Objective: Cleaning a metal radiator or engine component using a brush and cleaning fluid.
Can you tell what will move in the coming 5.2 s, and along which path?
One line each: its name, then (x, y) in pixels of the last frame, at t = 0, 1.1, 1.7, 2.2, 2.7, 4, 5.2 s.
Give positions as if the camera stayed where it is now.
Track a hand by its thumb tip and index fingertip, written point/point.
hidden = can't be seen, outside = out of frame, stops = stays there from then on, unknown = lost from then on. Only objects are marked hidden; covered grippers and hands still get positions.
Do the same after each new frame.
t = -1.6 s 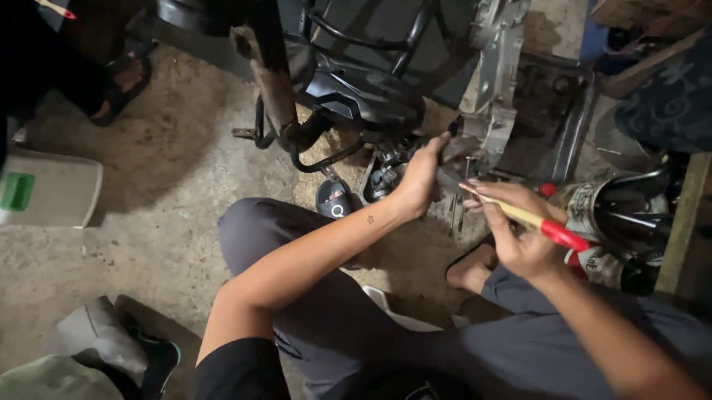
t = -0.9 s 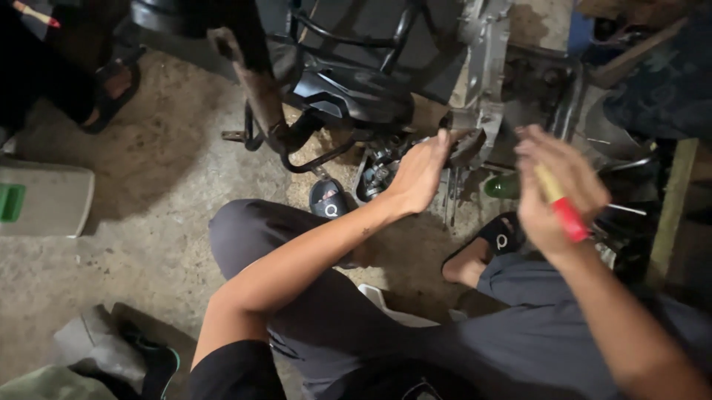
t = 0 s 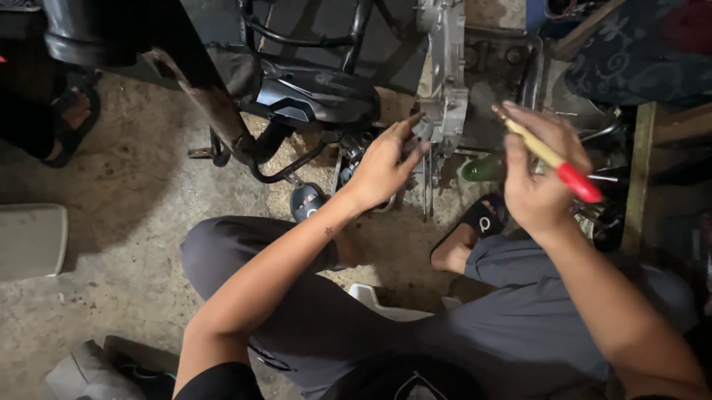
paintbrush with red-tipped wooden handle: (532, 142) (487, 164) (518, 163) (496, 178) (497, 173) (508, 177) (531, 176)
dark curved metal engine part: (418, 139) (422, 143) (420, 144) (426, 141) (432, 143) (434, 142) (414, 142)
left hand: (428, 145)/(422, 112) (426, 158)/(422, 136) (402, 137)/(427, 101) (404, 137)/(431, 103) (419, 153)/(436, 112) (434, 159)/(424, 140) (394, 114)/(417, 139)
right hand: (510, 133)/(512, 111) (466, 155)/(461, 144) (496, 156)/(481, 147) (461, 169)/(454, 164) (468, 163)/(463, 157) (471, 170)/(463, 159) (505, 161)/(498, 154)

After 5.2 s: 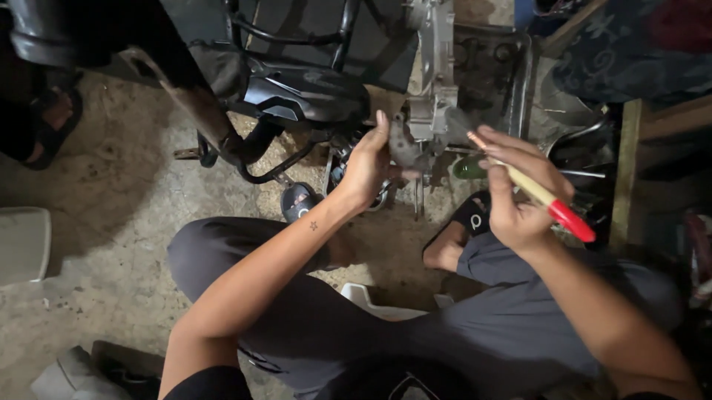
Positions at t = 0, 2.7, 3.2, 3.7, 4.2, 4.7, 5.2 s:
paintbrush with red-tipped wooden handle: (518, 176) hidden hidden outside (575, 101) (508, 155) (548, 88)
dark curved metal engine part: (403, 140) (475, 104) (469, 104) hidden hidden hidden hidden
grey rounded metal engine part: hidden hidden hidden (520, 73) (477, 70) (358, 112) (372, 114)
red-capped plastic bottle of green fluid: (472, 168) (472, 168) (472, 168) (472, 168) (472, 168) (472, 168) (493, 129)
left hand: (382, 112)/(406, 137) (481, 132)/(484, 120) (487, 116)/(477, 110) (512, 93)/(522, 77) (468, 52)/(472, 50) (342, 89)/(357, 98) (356, 83)/(370, 97)

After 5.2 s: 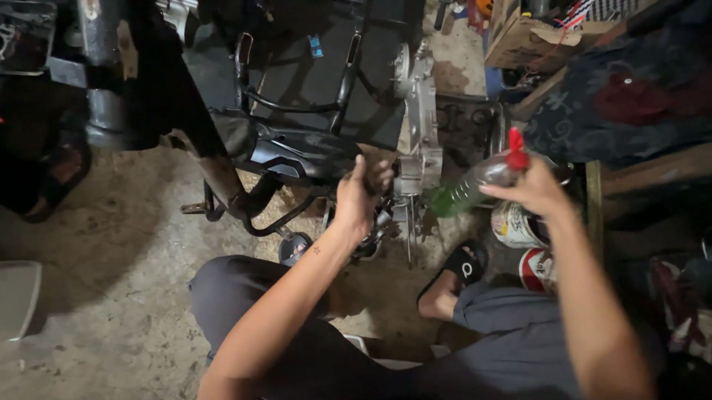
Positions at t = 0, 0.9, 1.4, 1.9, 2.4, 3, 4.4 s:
paintbrush with red-tipped wooden handle: (518, 158) (447, 211) (450, 210) (483, 189) (479, 204) (475, 210) (457, 212)
grey rounded metal engine part: (374, 178) (408, 181) (409, 185) (401, 187) (401, 180) (398, 178) (415, 182)
red-capped plastic bottle of green fluid: (476, 186) (469, 267) (473, 264) (462, 223) (461, 213) (456, 215) hidden
left hand: (361, 153)/(371, 163) (399, 173)/(407, 172) (400, 180)/(410, 174) (396, 175)/(405, 175) (409, 181)/(405, 168) (399, 177)/(399, 170) (421, 202)/(419, 162)
right hand: (479, 195)/(491, 168) (419, 223)/(439, 234) (418, 227)/(442, 242) (446, 199)/(455, 199) (466, 221)/(484, 209) (468, 222)/(479, 204) (439, 211)/(436, 198)

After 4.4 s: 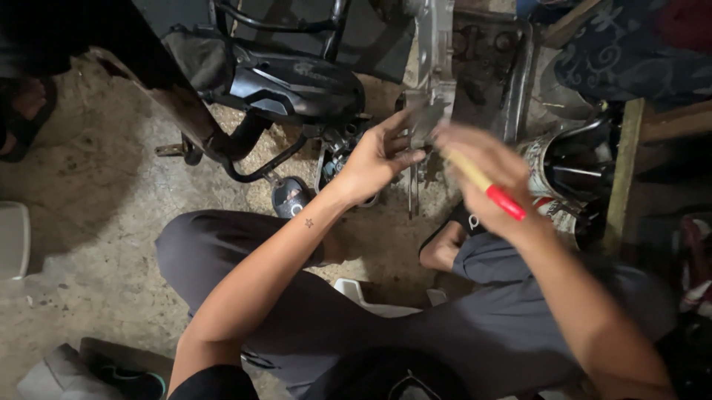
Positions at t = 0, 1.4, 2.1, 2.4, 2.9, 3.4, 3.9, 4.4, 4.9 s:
paintbrush with red-tipped wooden handle: (467, 167) (563, 115) (514, 145) (511, 148) (513, 142) (508, 174) (492, 159) (488, 173) (544, 148)
left hand: (425, 152)/(426, 101) (399, 121)/(418, 111) (426, 144)/(427, 110) (428, 144)/(425, 108) (428, 144)/(424, 106) (421, 133)/(422, 104) (411, 133)/(420, 115) (417, 131)/(425, 111) (395, 117)/(419, 114)
right hand: (446, 165)/(443, 149) (520, 111)/(529, 97) (476, 136)/(490, 131) (478, 137)/(486, 132) (473, 135)/(479, 128) (461, 164)/(461, 153) (462, 148)/(459, 146) (455, 165)/(449, 157) (501, 139)/(496, 127)

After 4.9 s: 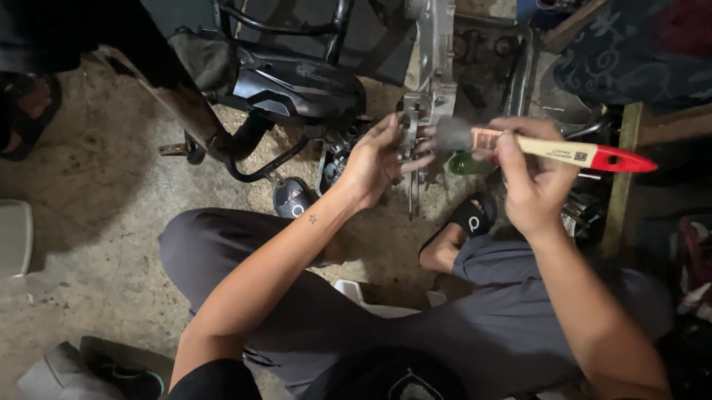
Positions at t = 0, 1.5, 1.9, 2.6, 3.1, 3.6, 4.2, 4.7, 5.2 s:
paintbrush with red-tipped wooden handle: (543, 148) (485, 169) (474, 165) (439, 209) (457, 189) (527, 154) (467, 188) (658, 104) hidden
grey rounded metal engine part: (409, 133) (410, 145) (411, 150) (409, 146) (400, 142) (405, 143) (410, 145) (407, 129) (392, 123)
left hand: (397, 118)/(420, 114) (403, 119)/(434, 141) (407, 124)/(433, 143) (408, 124)/(431, 142) (402, 116)/(424, 139) (403, 117)/(406, 147) (415, 120)/(422, 148) (400, 108)/(435, 131) (390, 98)/(429, 121)
right hand: (501, 138)/(496, 127) (445, 155)/(446, 148) (432, 166)/(428, 157) (413, 193)/(404, 182) (419, 188)/(415, 179) (480, 137)/(481, 132) (442, 165)/(436, 155) (583, 94)/(578, 98) (694, 135)/(677, 119)

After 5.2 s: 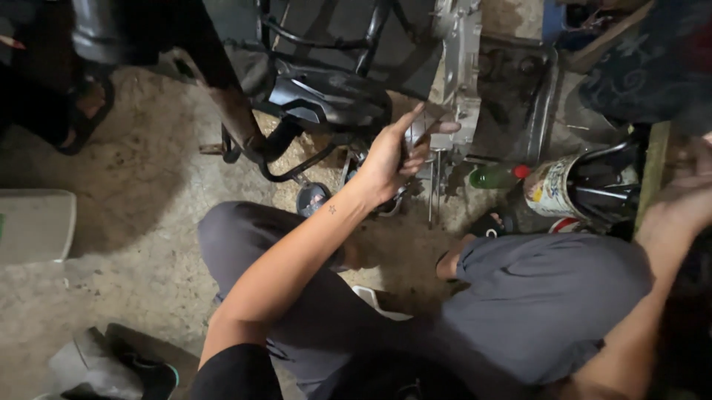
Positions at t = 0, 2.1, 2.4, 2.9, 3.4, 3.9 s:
paintbrush with red-tipped wooden handle: hidden (691, 213) (450, 191) (449, 220) (481, 217) (540, 190)
grey rounded metal engine part: (422, 127) (419, 135) (429, 129) (425, 136) (430, 139) (435, 155)
left hand: (421, 103)/(456, 126) (415, 103)/(455, 123) (420, 100)/(456, 131) (419, 113)/(451, 127) (428, 117)/(462, 135) (437, 138)/(454, 161)
right hand: outside/(706, 137) (665, 184)/(653, 152) (430, 178)/(432, 160) (422, 203)/(417, 194) (440, 191)/(438, 188) (494, 160)/(490, 156)

